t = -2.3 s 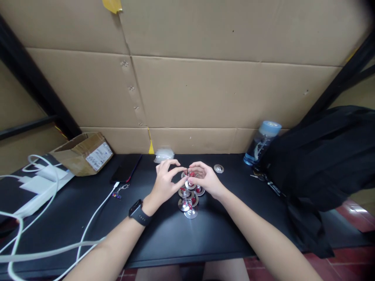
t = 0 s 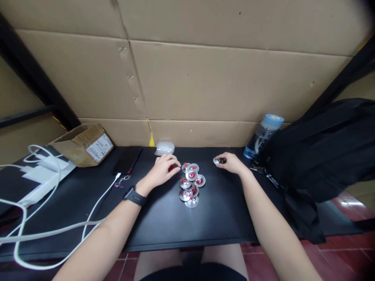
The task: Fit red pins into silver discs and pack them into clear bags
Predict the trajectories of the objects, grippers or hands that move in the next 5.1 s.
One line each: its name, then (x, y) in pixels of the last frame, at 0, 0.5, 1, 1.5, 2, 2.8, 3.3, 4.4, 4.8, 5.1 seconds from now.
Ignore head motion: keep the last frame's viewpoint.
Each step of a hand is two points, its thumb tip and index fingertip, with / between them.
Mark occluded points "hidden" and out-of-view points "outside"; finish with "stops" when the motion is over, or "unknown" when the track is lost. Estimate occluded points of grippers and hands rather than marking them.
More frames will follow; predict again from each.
silver disc: (193, 168) (193, 168) (190, 172) (201, 157) (218, 160) (218, 161) (219, 161) (219, 161) hidden hidden
silver disc: hidden hidden hidden (192, 170) (192, 170) (192, 170) (191, 164) (189, 168) (218, 160) (217, 161)
red pin: hidden hidden (190, 168) (185, 157) (171, 166) hidden hidden hidden hidden hidden
red pin: hidden hidden hidden hidden hidden hidden hidden (185, 165) (172, 166) (171, 166)
left hand: (180, 169)/(180, 168) (192, 176)/(194, 175) (188, 167)/(189, 167) (181, 160)/(181, 160) (172, 169)/(171, 168) (182, 166)/(189, 161) (183, 166)/(185, 166) (183, 166)/(184, 166) (170, 166)/(170, 165) (167, 167)/(170, 166)
right hand: (218, 165)/(214, 161) (212, 162)/(209, 158) (191, 173)/(189, 161) (200, 164)/(199, 153) (218, 164)/(217, 158) (203, 165)/(200, 160) (196, 164)/(195, 166) (192, 175)/(193, 161) (217, 164)/(216, 157) (216, 164)/(215, 158)

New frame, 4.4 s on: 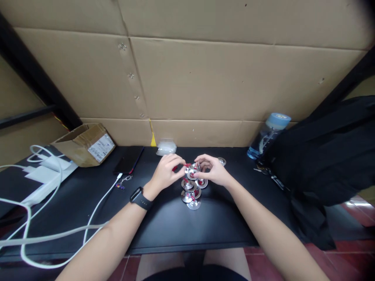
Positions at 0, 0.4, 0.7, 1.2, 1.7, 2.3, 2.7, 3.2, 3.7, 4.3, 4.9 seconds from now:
silver disc: (191, 169) (221, 161) (220, 161) (220, 162) (220, 162) (220, 162) hidden hidden hidden hidden hidden
silver disc: (192, 176) (192, 176) (192, 176) (192, 176) (192, 175) (190, 170) (222, 155) (220, 161) (222, 161) (222, 161) hidden
silver disc: hidden (197, 167) (197, 167) (197, 167) (197, 167) (197, 167) (197, 167) (197, 167) (196, 166) (194, 172) (222, 155)
red pin: (187, 165) (174, 166) (173, 166) hidden hidden hidden hidden hidden hidden hidden hidden
red pin: (193, 175) (193, 175) (193, 175) (193, 175) (192, 172) (190, 168) (172, 164) (173, 166) hidden hidden hidden
red pin: hidden hidden hidden hidden hidden hidden (196, 168) (196, 168) (195, 167) (193, 173) (173, 165)
left hand: (186, 167)/(186, 166) (172, 166)/(172, 165) (169, 167)/(172, 166) (184, 169)/(189, 168) (193, 173)/(192, 175) (190, 166)/(190, 167) (170, 163)/(169, 163) (175, 167)/(173, 166) (179, 167)/(179, 166) (192, 178)/(192, 177) (171, 165)/(170, 164)
right hand: (195, 176)/(195, 162) (220, 164)/(219, 157) (219, 164)/(217, 158) (213, 164)/(209, 157) (210, 164)/(207, 159) (189, 178)/(189, 162) (218, 160)/(218, 153) (220, 165)/(217, 159) (200, 167)/(196, 168) (195, 176)/(193, 175) (223, 152)/(221, 151)

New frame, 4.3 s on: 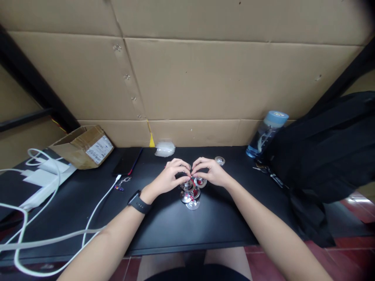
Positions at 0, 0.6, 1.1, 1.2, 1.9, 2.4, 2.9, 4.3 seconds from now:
silver disc: (192, 173) (220, 154) (219, 160) (219, 160) (220, 161) (220, 161) (220, 161) hidden
silver disc: (185, 168) (185, 168) (185, 168) (185, 168) (187, 169) (190, 168) (191, 165) (219, 160)
red pin: (192, 173) (171, 165) (172, 166) hidden hidden hidden hidden hidden
red pin: (185, 165) (185, 165) (185, 165) (185, 165) (186, 167) (188, 166) (192, 165) (171, 163)
left hand: (190, 178)/(191, 177) (170, 166)/(168, 165) (173, 168)/(172, 166) (177, 168)/(179, 164) (181, 169)/(191, 167) (184, 168)/(194, 163) (189, 166)/(186, 158) (168, 163)/(171, 161)
right hand: (193, 176)/(191, 175) (222, 152)/(219, 150) (224, 158)/(221, 156) (223, 157)/(221, 155) (195, 170)/(193, 165) (189, 173)/(189, 164) (190, 175)/(188, 157) (218, 162)/(216, 156)

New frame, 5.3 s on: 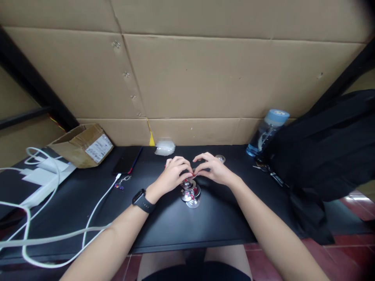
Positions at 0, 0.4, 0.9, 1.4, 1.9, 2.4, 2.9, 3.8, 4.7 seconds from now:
silver disc: (194, 175) (218, 154) (219, 159) (220, 158) (220, 158) (220, 158) (220, 158) hidden hidden
silver disc: (187, 183) (187, 183) (187, 183) (186, 183) (189, 172) (190, 160) (190, 163) (219, 159) (220, 159)
silver disc: hidden hidden hidden hidden (189, 185) (189, 185) (189, 185) (189, 185) (190, 169)
red pin: (193, 173) (170, 162) (171, 163) hidden hidden hidden hidden hidden hidden
red pin: (184, 180) (184, 180) (184, 180) (185, 180) (186, 170) (192, 158) (192, 163) (171, 164) hidden
red pin: hidden hidden hidden hidden (189, 186) (189, 186) (189, 186) (189, 186) (193, 168)
left hand: (192, 174)/(192, 174) (168, 161)/(167, 162) (169, 164)/(168, 164) (185, 179)/(184, 179) (185, 170)/(186, 170) (182, 162)/(183, 161) (186, 165)/(186, 165) (169, 164)/(169, 164) (187, 169)/(188, 169)
right hand: (196, 174)/(194, 175) (219, 151)/(218, 147) (226, 158)/(222, 155) (215, 158)/(211, 156) (188, 180)/(187, 166) (190, 169)/(195, 157) (190, 170)/(194, 157) (219, 160)/(217, 158) (192, 180)/(189, 159)

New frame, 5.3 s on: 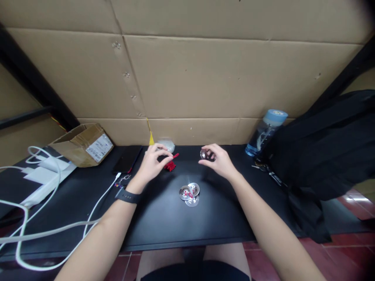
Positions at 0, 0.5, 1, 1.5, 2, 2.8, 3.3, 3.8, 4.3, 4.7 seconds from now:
silver disc: (204, 154) (218, 157) (219, 158) (219, 158) (219, 158) (219, 158) hidden hidden hidden hidden
silver disc: (185, 193) (185, 193) (185, 193) (186, 192) (189, 176) (189, 163) (201, 153) (218, 157) stops
red pin: (175, 156) (169, 163) hidden hidden hidden hidden hidden hidden hidden hidden
red pin: (186, 193) (186, 193) (186, 193) (187, 184) (188, 175) (192, 162) (179, 157) (172, 163) stops
left hand: (172, 157)/(172, 158) (168, 162)/(167, 162) (170, 163)/(170, 162) (188, 195)/(190, 191) (187, 175)/(189, 175) (186, 165)/(186, 161) (177, 160)/(176, 159) (170, 164)/(169, 164) (170, 167)/(169, 165) (172, 169)/(171, 168)
right hand: (200, 162)/(201, 151) (217, 161)/(217, 156) (216, 161)/(215, 154) (202, 167)/(200, 161) (191, 181)/(187, 167) (190, 172)/(191, 154) (201, 160)/(202, 148) (218, 160)/(216, 156) stops

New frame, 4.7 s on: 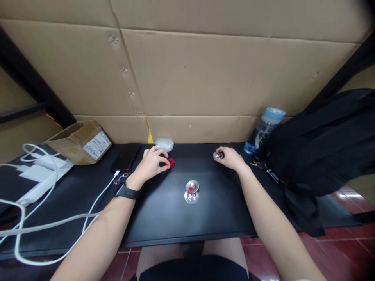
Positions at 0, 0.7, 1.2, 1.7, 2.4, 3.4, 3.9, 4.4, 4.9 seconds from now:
silver disc: (192, 187) (192, 187) (192, 187) (193, 186) (195, 156) (216, 158) stops
silver disc: (192, 197) (192, 197) (192, 197) (192, 197) (192, 197) (192, 197) (186, 178) (185, 164) (188, 161)
red pin: (191, 189) (191, 189) (191, 189) (191, 188) (183, 159) hidden hidden hidden hidden
red pin: hidden hidden hidden hidden (191, 192) (191, 192) (188, 176) (188, 162) (192, 161)
left hand: (171, 167)/(170, 166) (174, 167)/(176, 152) (176, 168)/(179, 158) (194, 188)/(193, 187) (178, 159)/(178, 160) (185, 187)/(186, 182) (189, 176)/(187, 175) (182, 161)/(181, 162) (186, 164)/(187, 163)
right hand: (218, 159)/(216, 154) (217, 159)/(215, 155) (215, 162)/(214, 155) (210, 161)/(208, 151) (194, 164)/(193, 151) (214, 160)/(213, 154) (189, 184)/(193, 173) (185, 172)/(190, 163) (189, 171)/(191, 153)

